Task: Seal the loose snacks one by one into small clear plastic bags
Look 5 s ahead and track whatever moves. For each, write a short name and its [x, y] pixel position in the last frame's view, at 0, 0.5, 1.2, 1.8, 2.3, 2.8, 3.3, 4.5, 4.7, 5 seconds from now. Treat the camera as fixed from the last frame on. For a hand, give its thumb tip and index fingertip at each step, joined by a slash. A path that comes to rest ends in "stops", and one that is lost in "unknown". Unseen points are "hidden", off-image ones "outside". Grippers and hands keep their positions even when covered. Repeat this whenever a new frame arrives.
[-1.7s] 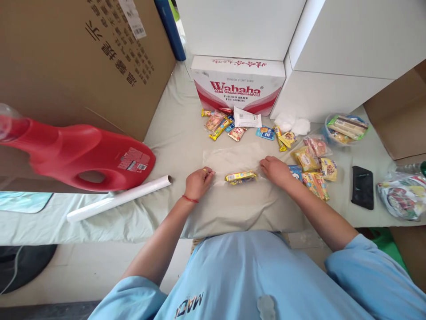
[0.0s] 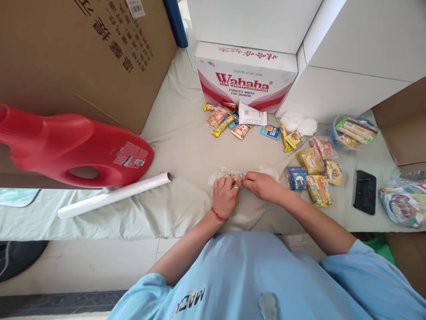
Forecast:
yellow and dark purple snack bars: [240, 180] [239, 178] [243, 175] [244, 178] [232, 174] [238, 173] [245, 186] [283, 161] stops
clear plastic wrap: [245, 177] [242, 178] [252, 178] [251, 179] [234, 175] [238, 173] [245, 186] [283, 161] stops
left hand: [237, 185]/[242, 178] [207, 170]/[209, 169] [249, 189]/[250, 176] [249, 193]/[250, 176] [243, 196]/[249, 183] [210, 193]/[216, 194] [235, 191]/[234, 183] [215, 209]/[219, 207] [215, 208]/[218, 206] [215, 205]/[218, 204]
right hand: [245, 185]/[244, 189] [246, 187]/[233, 182] [249, 193]/[241, 192] [267, 177]/[267, 177] [235, 168]/[236, 167] [225, 184]/[231, 175] [251, 178]/[245, 182] [299, 128]/[296, 127] [290, 128]/[291, 127] [296, 130]/[295, 131]

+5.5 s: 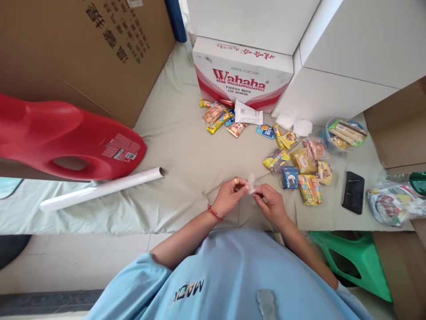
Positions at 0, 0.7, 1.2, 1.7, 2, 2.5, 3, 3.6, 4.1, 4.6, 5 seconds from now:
clear plastic wrap: [250, 185] [247, 189] [242, 190] [248, 187] [249, 187] [250, 193] [238, 182] [230, 181] [246, 171] [239, 165] [227, 180]
left hand: [251, 186]/[248, 187] [232, 181]/[230, 188] [231, 177]/[225, 183] [245, 197]/[242, 200] [258, 192]/[250, 189] [254, 191]/[250, 195] [206, 172]/[203, 177] [208, 169]/[212, 184] [230, 164]/[228, 168] [220, 174]/[220, 180] [216, 180]/[207, 175]
right hand: [253, 195]/[252, 195] [268, 183]/[266, 188] [254, 192]/[253, 187] [253, 188]/[260, 193] [251, 193]/[256, 198] [256, 192]/[254, 196] [276, 182]/[276, 184] [262, 199]/[259, 200] [259, 214]/[256, 212] [255, 157]/[265, 142] [232, 165]/[235, 169]

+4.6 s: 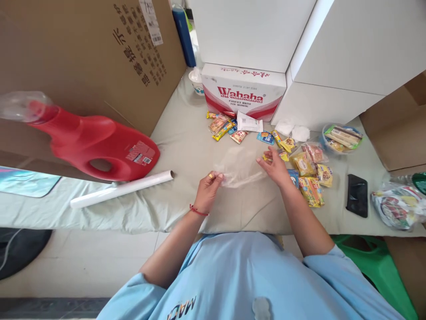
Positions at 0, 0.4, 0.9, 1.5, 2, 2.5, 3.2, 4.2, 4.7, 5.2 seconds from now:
clear plastic wrap: [241, 167] [226, 179] [233, 172] [240, 174] [242, 172] [234, 181] [232, 181] [230, 171] [230, 170] [227, 174]
bunch of yellow snack bars: [224, 130] [224, 130] [224, 130] [224, 130] [224, 130] [224, 130] [224, 130] [214, 131] [209, 114] [275, 108]
left hand: [223, 175]/[223, 181] [219, 180]/[212, 177] [208, 175]/[200, 167] [218, 168]/[218, 169] [216, 171]/[219, 171] [209, 167]/[210, 159] [222, 178]/[219, 163] [217, 175]/[215, 160] stops
right hand: [255, 159]/[264, 146] [234, 167]/[237, 171] [263, 171]/[265, 175] [265, 181]/[270, 173] [227, 192]/[226, 192] [221, 211]/[210, 202] [250, 182]/[249, 172] [222, 131]/[221, 132] [213, 116]/[215, 117] [268, 110]/[271, 110]

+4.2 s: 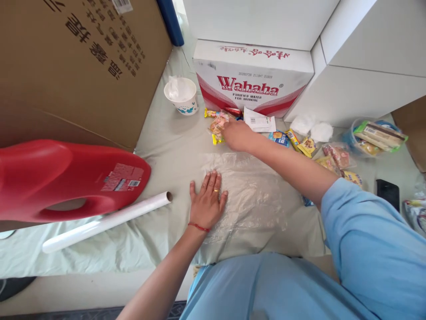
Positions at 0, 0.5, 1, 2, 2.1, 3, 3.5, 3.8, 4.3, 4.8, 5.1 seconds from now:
clear plastic wrap: [245, 196] [244, 193] [242, 200] [243, 214] [245, 214] [244, 224] stops
bunch of yellow snack bars: [217, 135] [208, 112] [296, 104] [275, 208] [282, 210] [242, 203] [243, 201] [237, 201] [241, 198] [244, 195] [245, 193]
left hand: [226, 192]/[222, 173] [225, 191]/[222, 173] [225, 191]/[221, 173] [224, 200]/[221, 180] [225, 199]/[222, 180] stops
right hand: [227, 136]/[226, 135] [214, 115]/[216, 115] [287, 107]/[290, 106] [271, 210]/[271, 204] [281, 214]/[280, 208] [248, 216]/[237, 195] [255, 202]/[251, 194] [240, 209]/[235, 195] [246, 204]/[241, 192] [247, 200]/[244, 185] [249, 200]/[247, 184]

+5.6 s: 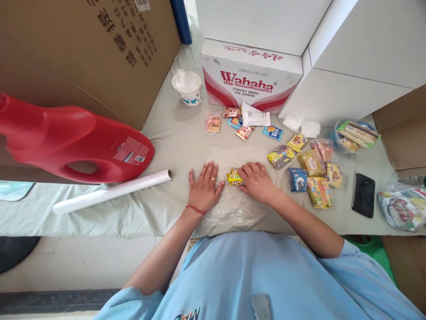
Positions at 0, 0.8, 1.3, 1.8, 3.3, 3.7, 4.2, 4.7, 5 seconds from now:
clear plastic wrap: [234, 196] [234, 196] [234, 196] [239, 187] [231, 165] [236, 173] [241, 179] [231, 184] [235, 183]
left hand: [223, 181]/[218, 164] [219, 181]/[218, 164] [218, 180]/[218, 164] [209, 215]/[216, 203] [237, 183]/[243, 176] [235, 181]/[240, 177] [223, 174]/[217, 146] [206, 181]/[208, 185] [215, 183]/[211, 183]
right hand: [240, 184]/[237, 171] [238, 185]/[232, 175] [237, 184]/[231, 175] [264, 220]/[261, 208] [238, 155]/[235, 143] [241, 167]/[236, 168] [246, 182]/[229, 182] [245, 186]/[230, 181] [240, 191]/[229, 183]

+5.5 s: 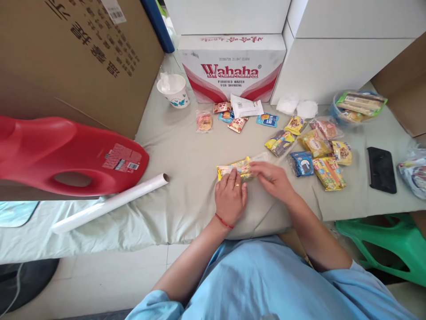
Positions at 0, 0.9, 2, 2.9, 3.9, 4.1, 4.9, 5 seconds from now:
clear plastic wrap: [242, 168] [226, 172] [232, 175] [239, 177] [283, 171] [287, 169] [305, 157] [305, 157]
bunch of yellow snack bars: [234, 170] [227, 172] [232, 174] [239, 175] [283, 171] [287, 169] [305, 157] [305, 157]
left hand: [244, 184]/[243, 172] [243, 188]/[243, 173] [212, 193]/[217, 187] [227, 189]/[215, 172] [246, 188]/[248, 185] [244, 189]/[248, 186] [190, 151]/[192, 152] [187, 121]/[182, 114]
right hand: [256, 173]/[246, 170] [232, 167]/[232, 168] [231, 177]/[228, 176] [242, 176]/[235, 170] [281, 159]/[276, 155] [269, 166]/[270, 149] [278, 169]/[273, 157] [276, 177]/[270, 169]

